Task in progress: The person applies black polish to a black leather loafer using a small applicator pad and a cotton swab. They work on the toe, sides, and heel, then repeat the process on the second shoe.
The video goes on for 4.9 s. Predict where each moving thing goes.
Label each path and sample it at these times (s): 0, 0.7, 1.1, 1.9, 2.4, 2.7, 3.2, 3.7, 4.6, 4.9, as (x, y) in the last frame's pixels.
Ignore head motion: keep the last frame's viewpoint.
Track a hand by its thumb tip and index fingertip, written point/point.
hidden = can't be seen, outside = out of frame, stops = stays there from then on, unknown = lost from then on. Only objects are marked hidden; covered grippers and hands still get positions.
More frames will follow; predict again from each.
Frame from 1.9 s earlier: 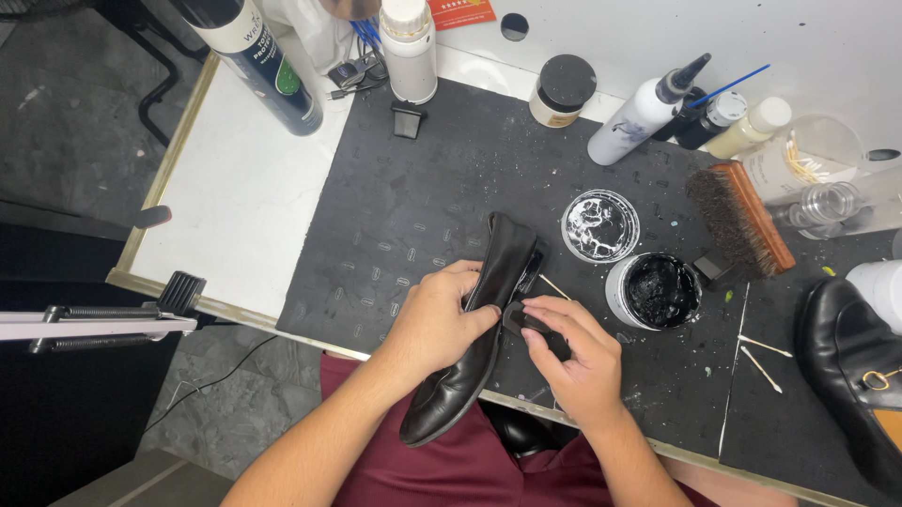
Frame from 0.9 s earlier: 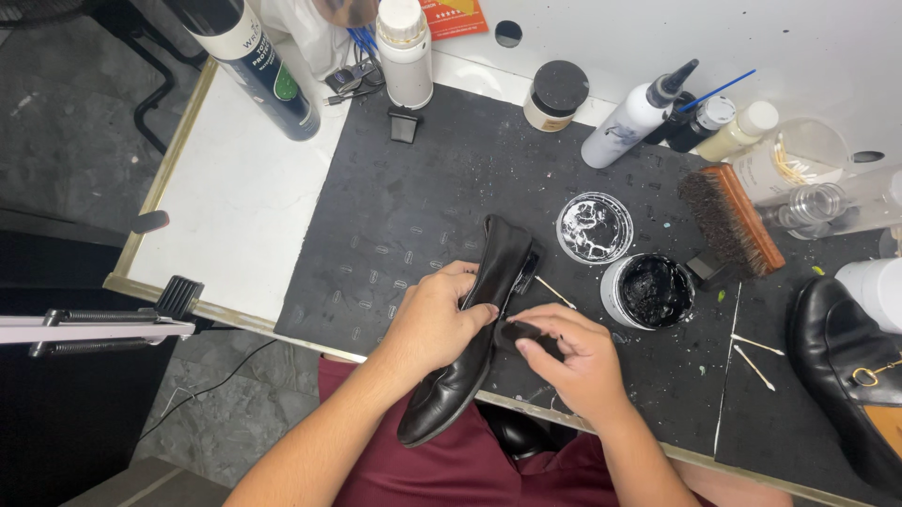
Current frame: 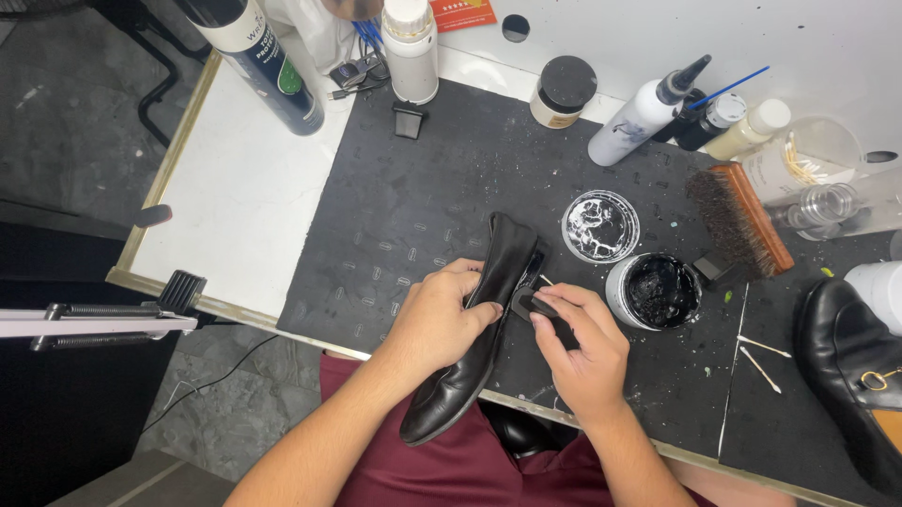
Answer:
black leather loafer with gold buckle: (478, 327) (498, 286) (497, 287) (497, 285) (459, 286) stops
small black applicator pad: (543, 314) (549, 296) (549, 308) (538, 347) (680, 290) (666, 293) (542, 347) (506, 364) (509, 356) (627, 312)
left hand: (496, 309)/(500, 296) (516, 263)/(514, 231) (517, 263)/(516, 236) (516, 263)/(512, 235) (477, 255)/(456, 247) (483, 292)/(431, 243) (475, 284)/(437, 236) (472, 282)/(438, 235) (472, 284)/(436, 234) (465, 285)/(430, 237)
right hand: (536, 316)/(542, 296) (552, 309)/(550, 292) (546, 321)/(546, 301) (529, 348)/(536, 329) (674, 291)/(686, 276) (657, 297)/(666, 281) (543, 357)/(543, 334) (504, 365)/(508, 343) (501, 362)/(505, 340) (621, 320)/(635, 298)

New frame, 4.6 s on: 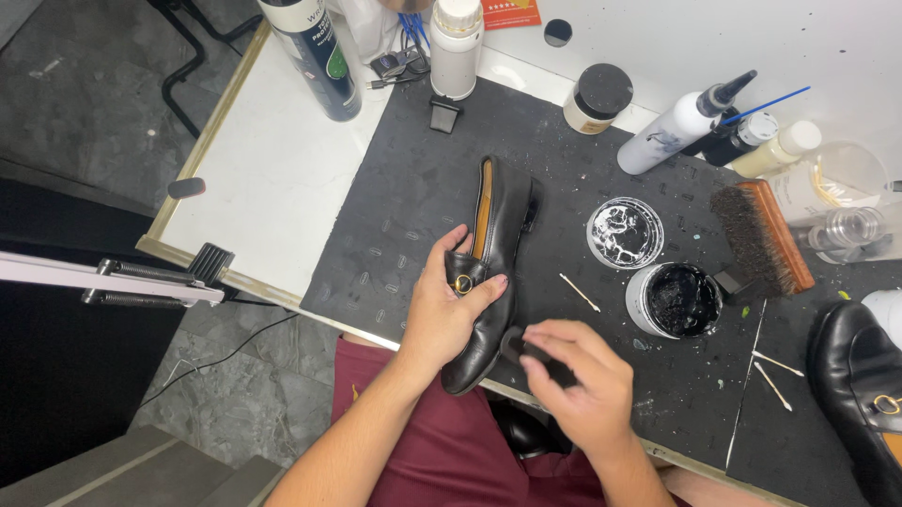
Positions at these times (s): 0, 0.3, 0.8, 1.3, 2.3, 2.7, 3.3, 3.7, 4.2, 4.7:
black leather loafer with gold buckle: (488, 276) (482, 274) (492, 269) (491, 248) (493, 253) (492, 253) (491, 254) (489, 253) (487, 252) (499, 250)
small black applicator pad: (533, 352) (652, 317) (690, 305) (557, 333) (525, 364) (533, 350) (539, 331) (544, 333) (558, 368) (579, 320)
left hand: (499, 279)/(464, 227) (492, 279)/(457, 230) (503, 271)/(467, 225) (504, 250)/(460, 205) (506, 253)/(460, 207) (506, 252)/(461, 209) (505, 254)/(460, 210) (501, 252)/(448, 207) (503, 245)/(462, 218) (523, 242)/(503, 210)
right hand: (524, 357)/(530, 335) (645, 324)/(661, 303) (679, 307)/(689, 290) (553, 342)/(562, 318) (519, 367)/(529, 346) (526, 355)/(538, 335) (533, 333)/(543, 314) (534, 336)/(546, 317) (549, 370)/(558, 352) (574, 326)/(582, 304)

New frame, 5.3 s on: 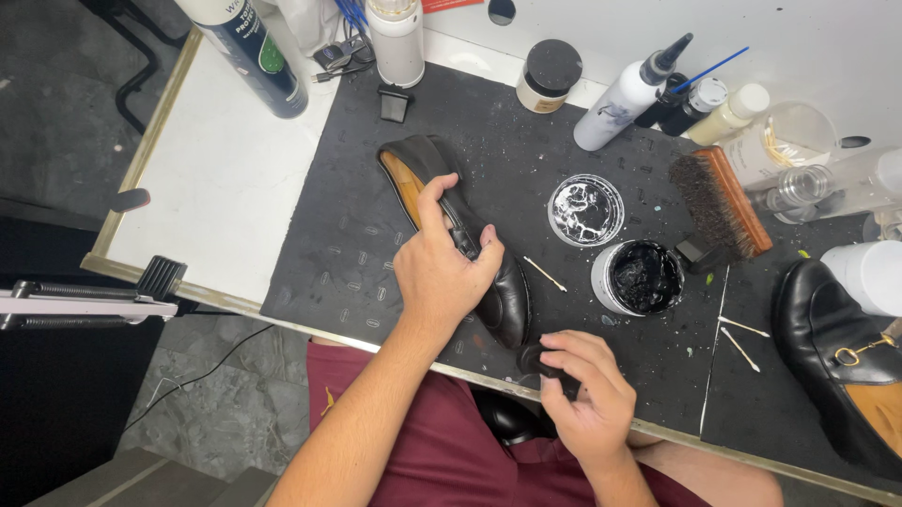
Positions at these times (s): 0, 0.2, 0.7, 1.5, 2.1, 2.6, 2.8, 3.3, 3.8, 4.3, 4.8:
black leather loafer with gold buckle: (459, 241) (462, 240) (428, 248) (419, 244) (428, 249) (431, 250) (430, 252) (417, 264) (410, 289) (416, 278) (414, 282)
small black applicator pad: (544, 363) (563, 338) (633, 336) (590, 300) (567, 305) (566, 315) (566, 313) (645, 287) (659, 288) (556, 318) (544, 328)
left hand: (488, 233)/(443, 176) (491, 232)/(443, 169) (474, 233)/(419, 168) (454, 213)/(404, 152) (470, 214)/(414, 162) (472, 213)/(416, 161) (474, 214)/(417, 161) (468, 238)/(417, 189) (454, 288)/(437, 227) (462, 262)/(438, 199) (463, 262)/(437, 202)
right hand: (546, 367)/(550, 353) (560, 347)/(564, 330) (629, 341)/(644, 324) (594, 317)/(607, 291) (565, 319)/(577, 293) (556, 327)/(571, 304) (561, 324)/(578, 304) (644, 303)/(662, 282) (656, 294)/(666, 275) (559, 334)/(572, 313) (544, 332)/(561, 317)

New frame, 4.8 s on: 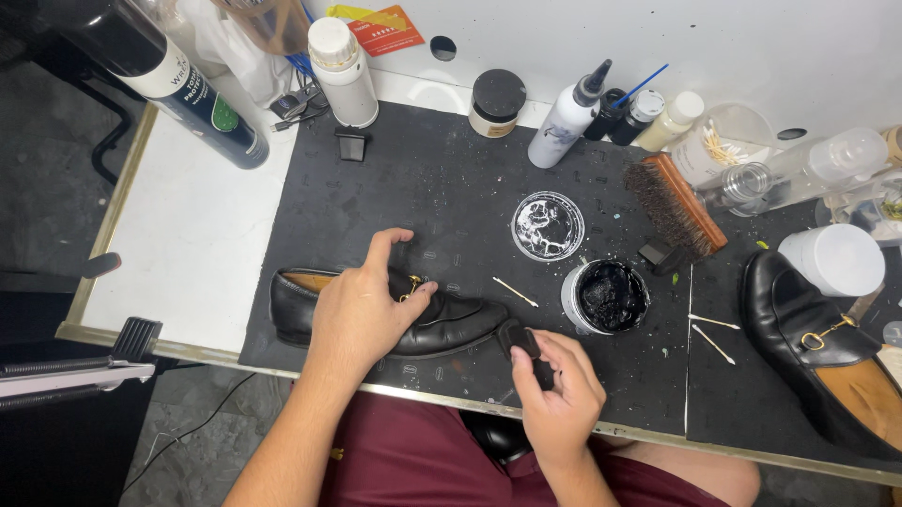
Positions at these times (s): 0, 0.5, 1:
small black applicator pad: (520, 345) (514, 348) (473, 365)
right hand: (521, 349)/(535, 333) (510, 353)/(524, 340) (472, 364)/(488, 358)

